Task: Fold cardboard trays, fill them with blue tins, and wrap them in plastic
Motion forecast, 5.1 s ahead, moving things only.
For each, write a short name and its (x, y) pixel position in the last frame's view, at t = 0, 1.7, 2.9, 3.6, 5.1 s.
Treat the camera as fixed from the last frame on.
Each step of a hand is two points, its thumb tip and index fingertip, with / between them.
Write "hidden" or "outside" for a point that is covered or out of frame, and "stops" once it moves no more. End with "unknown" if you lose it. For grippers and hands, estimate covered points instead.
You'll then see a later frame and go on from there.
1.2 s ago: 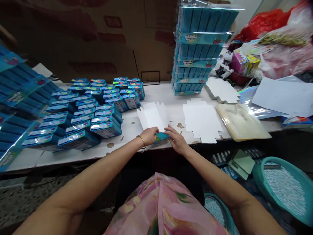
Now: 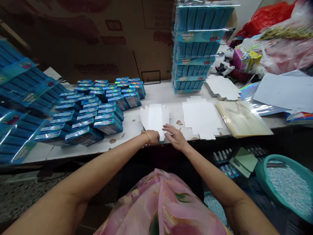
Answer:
blue and white cardboard tray: (156, 122) (147, 148) (150, 151) (151, 153) (155, 130)
left hand: (157, 143)/(158, 143) (139, 131)/(144, 122) (147, 129)/(145, 128) (146, 125)/(145, 131) (150, 149)/(151, 136)
right hand: (166, 132)/(162, 129) (149, 127)/(148, 128) (156, 128)/(157, 123) (149, 127)/(151, 128) (168, 127)/(168, 124)

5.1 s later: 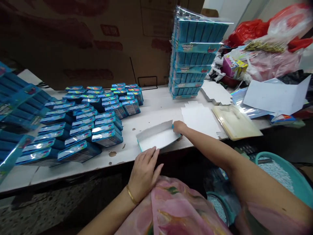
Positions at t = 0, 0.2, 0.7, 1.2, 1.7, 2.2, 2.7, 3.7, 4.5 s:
blue and white cardboard tray: (158, 138) (159, 134) (157, 133) (167, 142) (161, 135) (163, 137) (152, 135) (144, 134) (146, 137)
pair of blue tins: (131, 106) (131, 106) (131, 106) (131, 106) (131, 106) (131, 106) (131, 106) (128, 104) (135, 116)
left hand: (159, 160)/(158, 147) (155, 149)/(156, 138) (156, 143)/(152, 144) (149, 143)/(153, 142) (158, 143)/(155, 141) (161, 140)/(155, 137) (143, 135)/(142, 128) (138, 138)/(135, 129) (138, 138)/(134, 128)
right hand: (171, 134)/(170, 131) (175, 132)/(177, 133) (162, 145)/(162, 142) (169, 128)/(166, 131) (167, 144)/(167, 142) (168, 140)/(169, 141) (155, 132)/(158, 119) (130, 111)/(123, 97) (137, 122)/(131, 110)

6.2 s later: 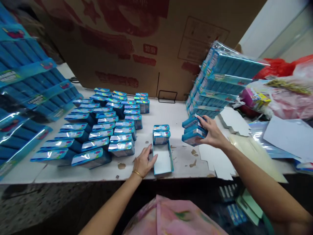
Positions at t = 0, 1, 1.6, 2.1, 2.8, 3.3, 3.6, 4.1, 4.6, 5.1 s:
blue and white cardboard tray: (162, 157) (165, 169) (165, 169) (161, 170) (163, 175) (162, 178) (164, 180) (169, 169) (167, 179) (167, 179)
bunch of three blue tins: (194, 131) (163, 150) (164, 149) (164, 146) (164, 146) (164, 146) (164, 146) (167, 149) (171, 155) (171, 155)
single blue tin: (121, 149) (121, 149) (121, 149) (121, 149) (165, 168) (163, 165) (163, 166) (165, 168) (172, 176) (172, 176)
clear plastic bag: hidden hidden hidden hidden hidden hidden hidden (259, 158) (260, 160) (185, 141)
left hand: (156, 156)/(152, 145) (160, 163)/(155, 149) (157, 164)/(154, 150) (149, 168)/(147, 161) (149, 176)/(151, 169) (155, 177)/(155, 166) (151, 153)/(148, 144) (165, 150)/(163, 147) (176, 154)/(169, 144) (192, 159)/(187, 155)
right hand: (193, 141)/(195, 117) (167, 146)/(163, 135) (167, 150)/(162, 138) (130, 160)/(127, 141) (177, 174)/(173, 161) (167, 174)/(159, 162) (159, 179)/(157, 158) (252, 162)/(253, 161) (258, 154)/(251, 159) (189, 161)/(188, 153)

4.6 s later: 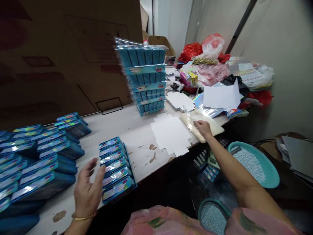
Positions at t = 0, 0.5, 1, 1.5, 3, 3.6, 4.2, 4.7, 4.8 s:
pair of blue tins: (111, 146) (111, 146) (111, 146) (111, 146) (111, 146) (113, 148) (111, 157) (112, 159) (112, 157)
bunch of three blue tins: (114, 167) (114, 167) (114, 167) (114, 167) (114, 167) (113, 169) (113, 181) (116, 185) (115, 181)
single blue tin: (118, 189) (118, 189) (118, 189) (118, 189) (118, 189) (116, 193) (119, 208) (121, 214) (120, 210)
clear plastic bag: (194, 125) (111, 148) (108, 166) (104, 168) (79, 77) (113, 134) (108, 137) (112, 140) (110, 141)
left hand: (108, 165)/(103, 158) (118, 163)/(120, 160) (98, 170)/(96, 177) (98, 178)/(100, 167) (39, 126)/(42, 121) (99, 148)/(99, 145) (94, 152)/(101, 155) (100, 166)/(94, 159) (99, 166)/(96, 156)
right hand: (190, 122)/(190, 128) (121, 165)/(119, 158) (114, 169)/(125, 167) (107, 172)/(122, 174) (117, 109)/(125, 96) (122, 138)/(122, 140) (123, 144)/(122, 146) (129, 152)/(130, 144) (129, 152)/(128, 145)

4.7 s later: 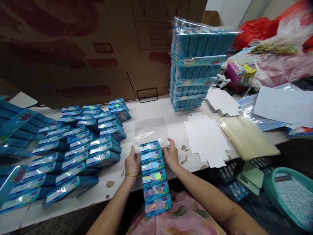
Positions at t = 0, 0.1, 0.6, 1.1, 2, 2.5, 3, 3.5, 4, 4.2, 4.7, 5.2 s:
blue and white cardboard tray: hidden hidden hidden hidden hidden hidden hidden (140, 177) (144, 171) (142, 175) (138, 183) (169, 130)
pair of blue tins: (151, 151) (151, 149) (151, 150) (151, 150) (151, 150) (151, 150) (151, 150) (148, 147) (151, 145) (151, 145) (148, 150) (188, 102)
bunch of three blue tins: (154, 177) (154, 174) (155, 176) (155, 176) (155, 176) (155, 176) (155, 176) (132, 166) (136, 164) (135, 165) (130, 173) (164, 113)
single blue tin: (158, 206) (157, 201) (158, 203) (158, 203) (158, 203) (158, 203) (158, 203) (115, 187) (120, 183) (119, 186) (112, 197) (140, 121)
clear plastic bag: (151, 133) (150, 133) (148, 132) (148, 127) (152, 141) (154, 159) (155, 174) (133, 169) (136, 166) (135, 168) (131, 177) (167, 114)
left hand: (140, 153)/(135, 145) (140, 154)/(138, 143) (141, 144)/(140, 145) (139, 151)/(141, 150) (141, 166)/(141, 168) (140, 184)/(139, 188) unknown
right hand: (165, 148)/(166, 140) (166, 148)/(164, 141) (162, 139)/(158, 141) (162, 145)/(160, 146) (166, 158)/(167, 162) (171, 174)/(172, 177) (179, 206)/(183, 206) (127, 216)/(133, 214) (160, 141)/(160, 141) (157, 142)/(157, 143) (153, 142)/(155, 143) (208, 88)/(207, 92)

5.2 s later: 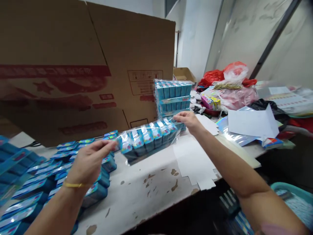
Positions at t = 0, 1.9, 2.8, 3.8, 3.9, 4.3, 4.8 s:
blue and white cardboard tray: (151, 151) (145, 141) stops
pair of blue tins: (168, 129) (153, 131) stops
bunch of three blue tins: (148, 138) (142, 134) stops
single blue tin: (127, 146) (133, 137) stops
clear plastic bag: (148, 139) (144, 134) stops
flat white cardboard blanks: (195, 160) (190, 160) (161, 177) (173, 164) (183, 164) (205, 166) (205, 166)
flat white cardboard blank: hidden hidden hidden (169, 191) (172, 187) (163, 187) (156, 188)
right hand: (173, 119)/(175, 121) (192, 183)/(189, 184) (167, 204)/(169, 205) (192, 193)/(188, 189) (206, 188)/(200, 181) (194, 220)/(187, 199) (171, 220)/(161, 219)

